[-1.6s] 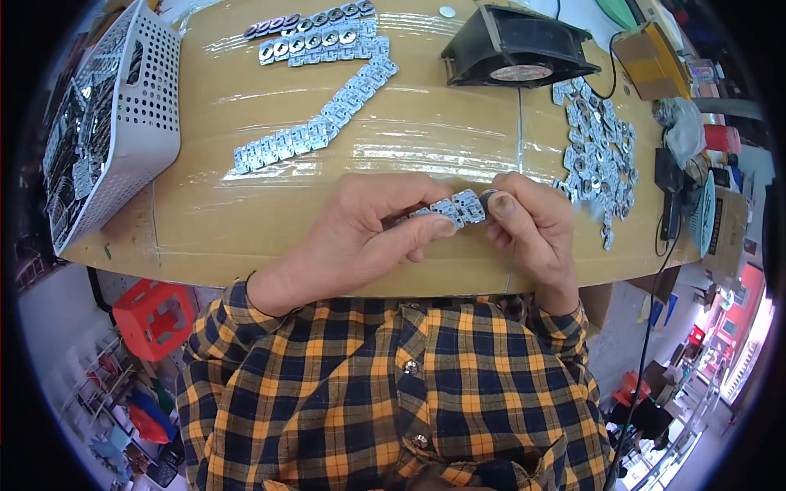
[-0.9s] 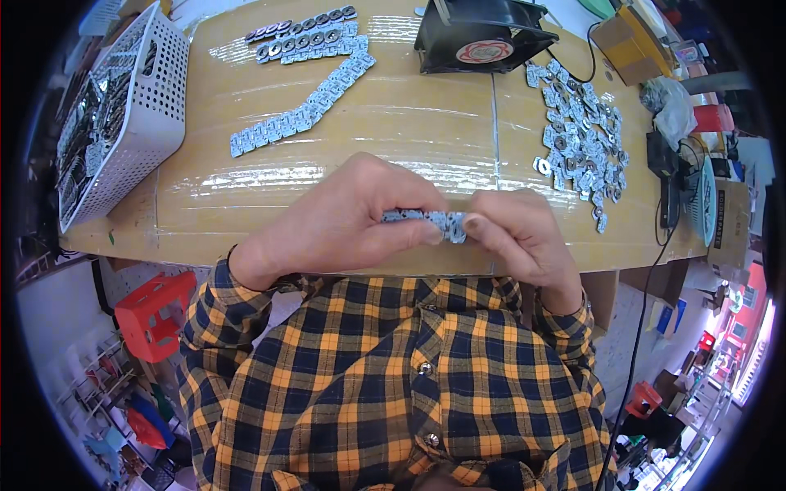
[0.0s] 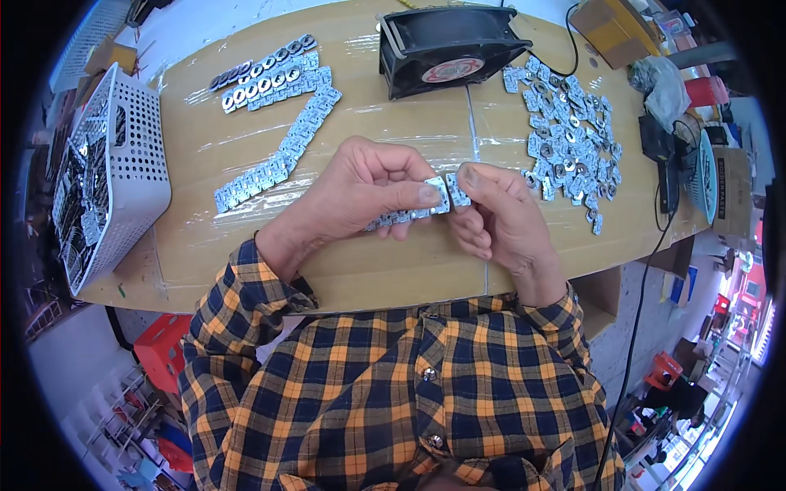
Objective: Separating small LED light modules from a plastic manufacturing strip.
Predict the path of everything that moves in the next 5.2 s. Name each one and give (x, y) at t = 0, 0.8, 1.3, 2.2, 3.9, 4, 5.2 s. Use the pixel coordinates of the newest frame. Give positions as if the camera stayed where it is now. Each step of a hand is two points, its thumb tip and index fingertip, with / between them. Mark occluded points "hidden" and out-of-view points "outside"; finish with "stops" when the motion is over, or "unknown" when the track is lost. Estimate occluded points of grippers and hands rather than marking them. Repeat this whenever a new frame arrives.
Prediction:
LED module strip: (408, 209) (438, 179) (439, 175) (421, 174) (441, 183) (441, 183) (426, 190)
small LED module: (458, 189) (461, 181) (462, 179) (481, 175) (507, 149) stops
left hand: (436, 198)/(433, 202) (426, 186)/(429, 173) (426, 183)/(428, 172) (423, 179)/(430, 165) (425, 184)/(435, 174) (425, 184)/(434, 174) (437, 192)/(446, 178)
right hand: (467, 168)/(467, 202) (471, 169)/(468, 197) (471, 165)/(466, 194) (494, 171)/(496, 188) (473, 169)/(468, 200) (474, 170)/(467, 200) (460, 188)/(460, 197)

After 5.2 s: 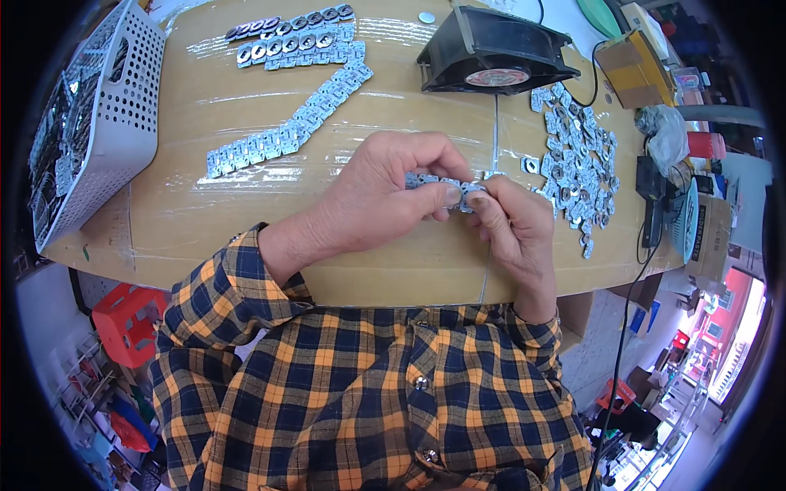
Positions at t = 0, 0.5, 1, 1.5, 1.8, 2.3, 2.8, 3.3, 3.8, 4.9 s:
LED module strip: (442, 189) (441, 181) (464, 181) (482, 223) (453, 165) (465, 179) (447, 165) (459, 186) (467, 191) (468, 187)
small LED module: hidden (496, 189) (486, 189) (503, 174) (503, 186) (488, 188) hidden hidden hidden hidden
left hand: (456, 193)/(466, 182) (468, 187)/(471, 182) (457, 186)/(470, 173) (470, 214)/(484, 205) (453, 179)/(467, 160) (452, 185)/(470, 173) (457, 170)/(467, 157) (464, 192)/(475, 178) (465, 184)/(474, 173) (450, 188)/(472, 175)
right hand: (476, 193)/(472, 203) (508, 180)/(491, 204) (498, 178)/(484, 204) (513, 167)/(499, 191) (518, 174)/(506, 198) (505, 173)/(490, 195) (539, 180)/(529, 182) (505, 192)/(493, 206) (496, 190)/(486, 208) (497, 184)/(488, 210)

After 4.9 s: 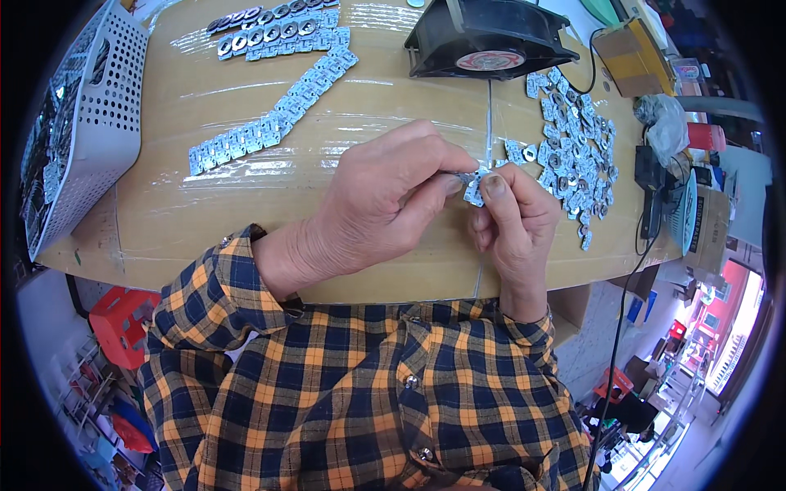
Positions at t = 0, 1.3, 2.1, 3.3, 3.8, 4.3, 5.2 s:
LED module strip: (462, 177) (422, 139) (452, 154) (456, 171) (451, 170) (451, 168) (454, 175)
small LED module: (476, 189) (466, 159) hidden hidden hidden hidden hidden
small LED module: hidden hidden hidden (475, 181) (469, 181) (475, 177) (487, 170)
left hand: (442, 178)/(466, 164) (427, 150)/(434, 131) (438, 164)/(453, 147) (446, 177)/(463, 164) (433, 171)/(452, 160) (436, 174)/(452, 161) (446, 183)/(458, 168)
right hand: (493, 174)/(483, 201) (476, 152)/(473, 172) (504, 166)/(502, 183) (492, 170)/(483, 196) (482, 174)/(477, 197) unknown

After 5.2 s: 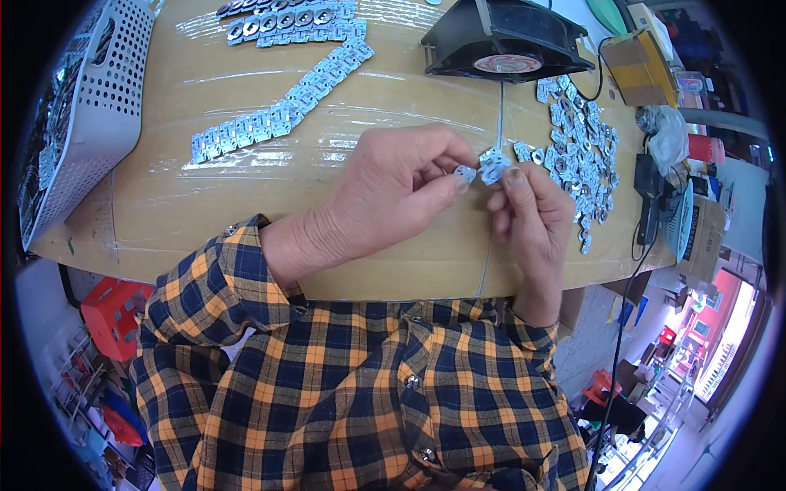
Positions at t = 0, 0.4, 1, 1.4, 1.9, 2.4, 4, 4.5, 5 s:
LED module strip: (464, 174) (467, 169) (478, 195) (485, 201) (480, 189) hidden hidden hidden hidden
LED module strip: (328, 75) (328, 75) (328, 75) (328, 75) (328, 75) (328, 75) (440, 199) (446, 213) (450, 174)
small LED module: (495, 171) (515, 171) hidden hidden hidden hidden hidden hidden hidden
small LED module: hidden hidden hidden hidden (489, 179) (544, 190) hidden hidden hidden
left hand: (455, 181)/(468, 167) (459, 166)/(469, 154) (465, 188)/(478, 176) (474, 195)/(484, 185) (465, 197)/(466, 177) (343, 66)/(327, 43) (448, 189)/(452, 185) (455, 206)/(455, 196) (436, 180)/(455, 169)
right hand: (512, 171)/(499, 188) (522, 181)/(523, 196) (499, 186)/(486, 202) (509, 182)/(489, 213) (505, 169)/(490, 197) (558, 166)/(554, 182) (483, 200)/(483, 206) (486, 199)/(477, 223) (492, 173)/(477, 197)

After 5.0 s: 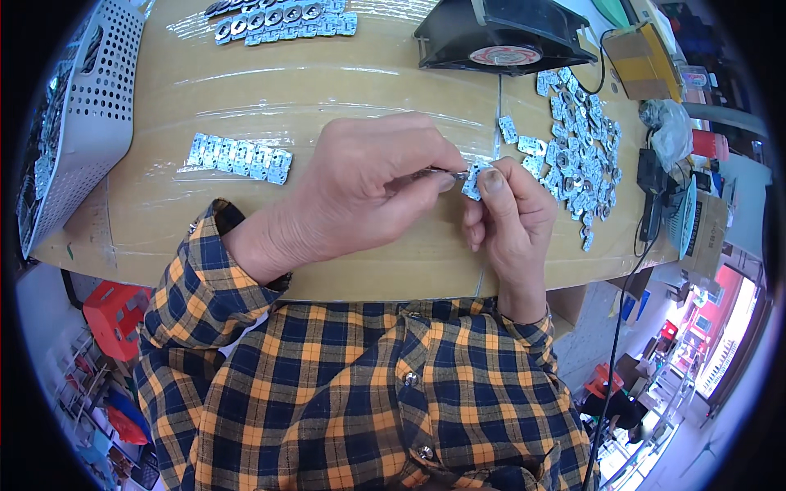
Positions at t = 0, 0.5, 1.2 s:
small LED module: (475, 182) (476, 179) (506, 180)
right hand: (490, 170)/(475, 194) (487, 169)/(475, 196) (516, 169)/(514, 180)

